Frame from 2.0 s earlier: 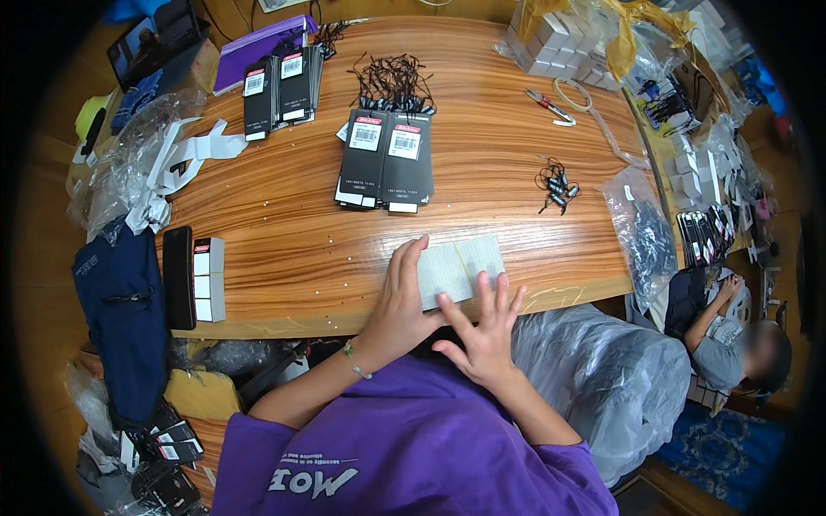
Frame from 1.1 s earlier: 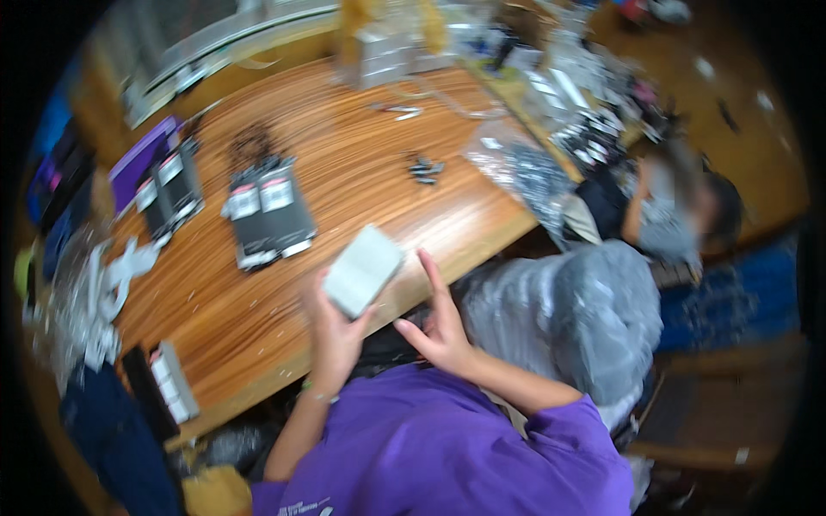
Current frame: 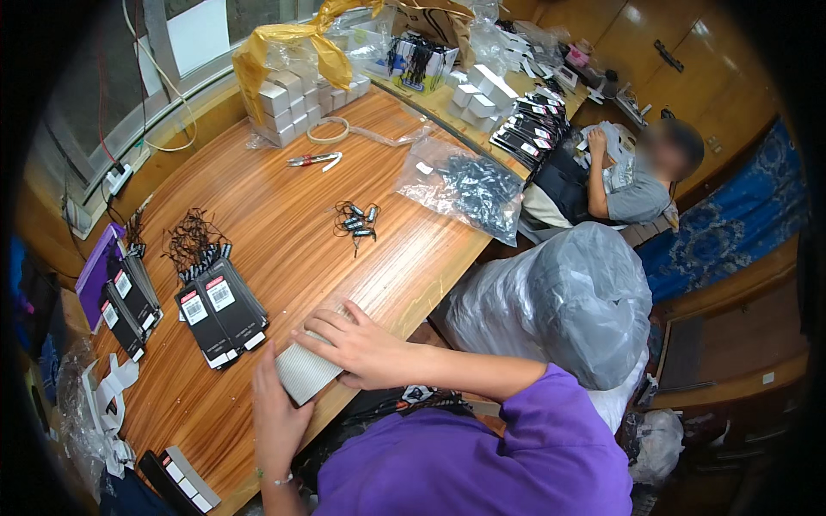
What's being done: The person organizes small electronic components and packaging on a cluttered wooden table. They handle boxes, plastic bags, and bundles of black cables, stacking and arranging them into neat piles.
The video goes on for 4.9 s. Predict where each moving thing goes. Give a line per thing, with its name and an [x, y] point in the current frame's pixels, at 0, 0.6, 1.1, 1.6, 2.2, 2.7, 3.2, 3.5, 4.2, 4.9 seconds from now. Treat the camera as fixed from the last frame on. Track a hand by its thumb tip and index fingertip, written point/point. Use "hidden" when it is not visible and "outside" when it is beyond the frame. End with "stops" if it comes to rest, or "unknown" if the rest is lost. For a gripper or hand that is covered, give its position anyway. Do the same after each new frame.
thick stack of dark logo cards: [310, 361] [302, 361] [316, 363] [315, 360] [300, 364] [296, 393] [313, 353] [318, 351] [316, 356] [317, 342]
left hand: [309, 399]/[268, 343] [347, 382]/[278, 342] [328, 390]/[266, 330] [324, 399]/[286, 348] [309, 404]/[240, 341] [336, 387]/[257, 349] [326, 385]/[273, 337] [321, 389]/[283, 341] [325, 391]/[285, 340] [338, 388]/[299, 345]
right hand: [346, 379]/[300, 331] [341, 443]/[279, 368] [346, 386]/[293, 325] [326, 403]/[300, 336] [331, 392]/[297, 335] [310, 428]/[260, 340] [339, 382]/[293, 305] [333, 376]/[302, 313] [332, 397]/[297, 328] [347, 352]/[326, 301]

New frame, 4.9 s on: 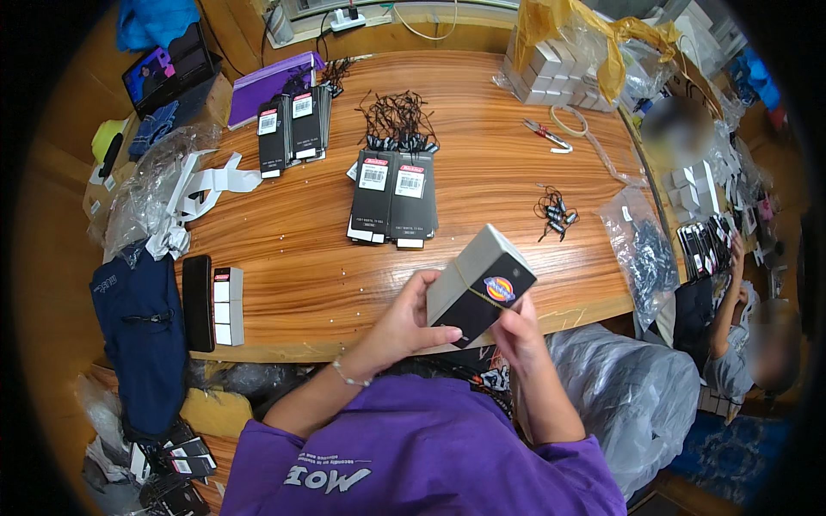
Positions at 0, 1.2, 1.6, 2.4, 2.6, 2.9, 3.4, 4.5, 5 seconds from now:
thick stack of dark logo cards: [480, 286] [501, 261] [501, 261] [501, 261] [501, 261] [501, 261] [505, 268] [497, 265] [497, 265]
stack of narrow white-labelled tags: [227, 306] [227, 306] [253, 288] [513, 256] [512, 251] [508, 253] [514, 253] stops
thin yellow rubber band: [480, 293] hidden [545, 314] hidden hidden hidden hidden hidden hidden
left hand: [463, 336]/[449, 274] [250, 259]/[213, 238] [276, 300]/[238, 246] [487, 244]/[481, 209] [485, 236]/[471, 196] [475, 221]/[472, 195] [489, 235]/[471, 189] [289, 332]/[271, 311] [290, 331]/[282, 316]
right hand: [502, 315]/[498, 257] [554, 243]/[568, 209] [495, 314]/[512, 267] [538, 283]/[545, 264] [535, 285]/[554, 248] [527, 298]/[552, 257] [553, 304]/[540, 251] [534, 293]/[537, 288] [538, 293]/[539, 290]

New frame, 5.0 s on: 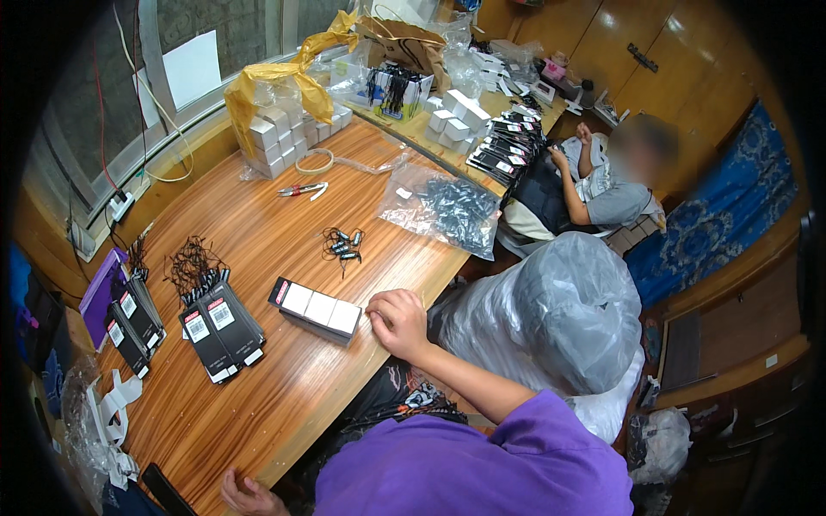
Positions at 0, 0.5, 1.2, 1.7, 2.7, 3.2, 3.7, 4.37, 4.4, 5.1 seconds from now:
left hand: [242, 479]/[228, 472] [243, 470]/[230, 461] [263, 461]/[236, 454] [258, 454]/[231, 448] [263, 461]/[238, 452] [258, 478]/[241, 470] [255, 480]/[252, 475] [256, 483]/[244, 479] [257, 482]/[243, 479] [258, 473]/[233, 468]
right hand: [376, 314]/[375, 311] [385, 314]/[384, 312] [384, 301]/[385, 294] [382, 296]/[382, 292] [394, 302]/[390, 298] [383, 308]/[382, 305] [382, 310]/[379, 309] [385, 315]/[382, 312] [385, 316]/[382, 313] [385, 328]/[377, 317]

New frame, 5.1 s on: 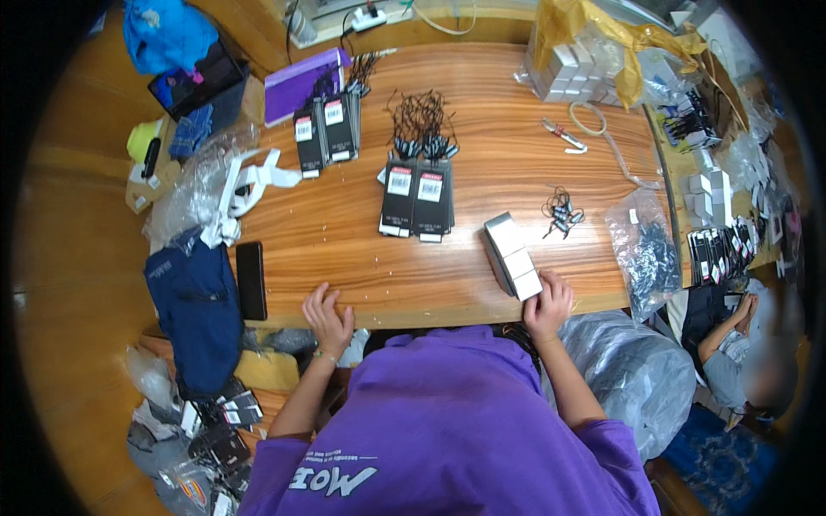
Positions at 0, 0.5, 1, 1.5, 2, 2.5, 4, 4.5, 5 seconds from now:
small bunch of black string fasteners: [561, 213] [561, 213] [561, 213] [561, 213] [561, 213] [561, 213] hidden hidden [583, 273]
left hand: [349, 307]/[333, 291] [351, 306]/[337, 289] [366, 363]/[365, 345] [391, 378]/[379, 361] [373, 372]/[365, 358] [389, 396]/[381, 387] [480, 371]/[473, 346] [583, 238]/[598, 240] [587, 238]/[590, 260]
right hand: [536, 294]/[538, 282] [540, 288]/[549, 270] [569, 345]/[568, 339] [595, 351]/[598, 351] [715, 381]/[711, 386] [727, 313]/[718, 310] [535, 227]/[542, 220] [599, 270]/[598, 265] [634, 206]/[638, 202]

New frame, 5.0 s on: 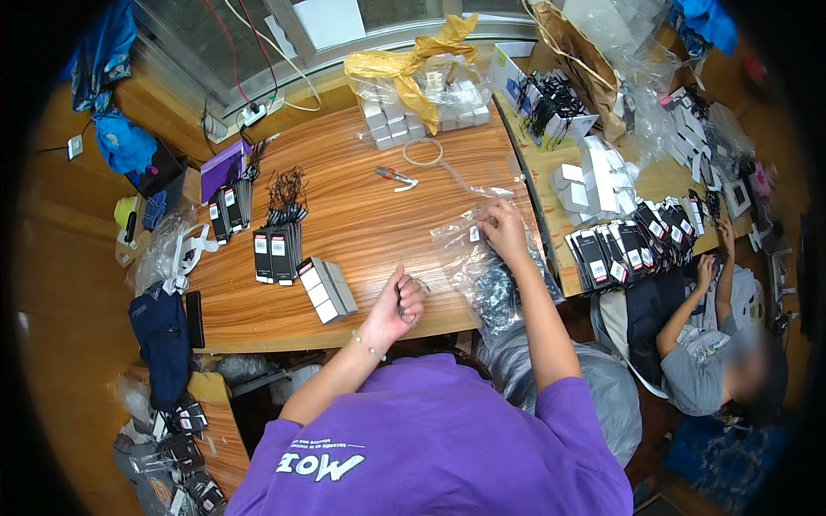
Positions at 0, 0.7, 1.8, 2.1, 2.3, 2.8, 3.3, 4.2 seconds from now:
thick stack of dark logo cards: [338, 289] [338, 289] [338, 289] [333, 290] [330, 291] [360, 286] [401, 236] [362, 240]
stack of narrow white-labelled tags: [319, 290] [319, 290] [319, 290] [319, 290] [312, 282] [355, 273] [406, 220] [378, 232]
clear plastic bag of black fasteners: [488, 271] [486, 234] [445, 207] [457, 209] stops
large bunch of black stringed hang tags: [276, 253] [276, 253] [276, 253] [276, 253] [276, 253] [276, 253] [276, 253] [293, 254]
left hand: [400, 267]/[398, 287] [494, 237]/[492, 234] [252, 322]/[255, 306] [250, 295]/[252, 273] [254, 295]/[253, 270] [260, 294]/[260, 271] [262, 287]/[264, 268] [304, 248]/[304, 238]
right hand: [482, 225]/[485, 220] [523, 221]/[529, 217] [384, 249]/[395, 223] [268, 302]/[266, 287] [310, 295]/[318, 253] [357, 300]/[366, 253] [411, 246]/[421, 197] [303, 247]/[318, 244]

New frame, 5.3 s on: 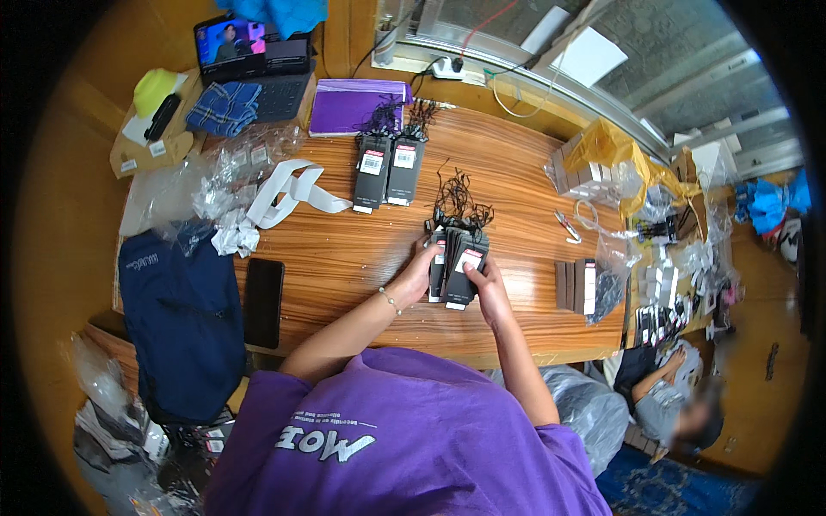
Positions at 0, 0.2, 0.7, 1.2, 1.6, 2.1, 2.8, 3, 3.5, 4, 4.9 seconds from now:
large bunch of black stringed hang tags: [457, 264] [451, 267] [452, 274] [460, 287] [498, 283] [481, 280] [482, 285] [484, 278] [500, 281] [501, 303] [515, 293]
left hand: [442, 242]/[451, 239] [425, 230]/[453, 240] [428, 244]/[463, 253] [438, 249]/[451, 248] [429, 259]/[429, 239] [464, 302]/[473, 266] [471, 279]/[467, 253] [451, 267]/[438, 232] [476, 250]/[484, 221] [484, 277]/[493, 261] [505, 266]/[519, 262]
right hand: [465, 263]/[466, 249] [455, 269]/[459, 254] [454, 276]/[466, 243] [459, 287]/[463, 256] [515, 264]/[503, 264] [524, 263]/[493, 249] [521, 276]/[493, 259] [495, 290]/[485, 246] [541, 308]/[500, 257] [545, 341]/[501, 254] [551, 315]/[509, 260]

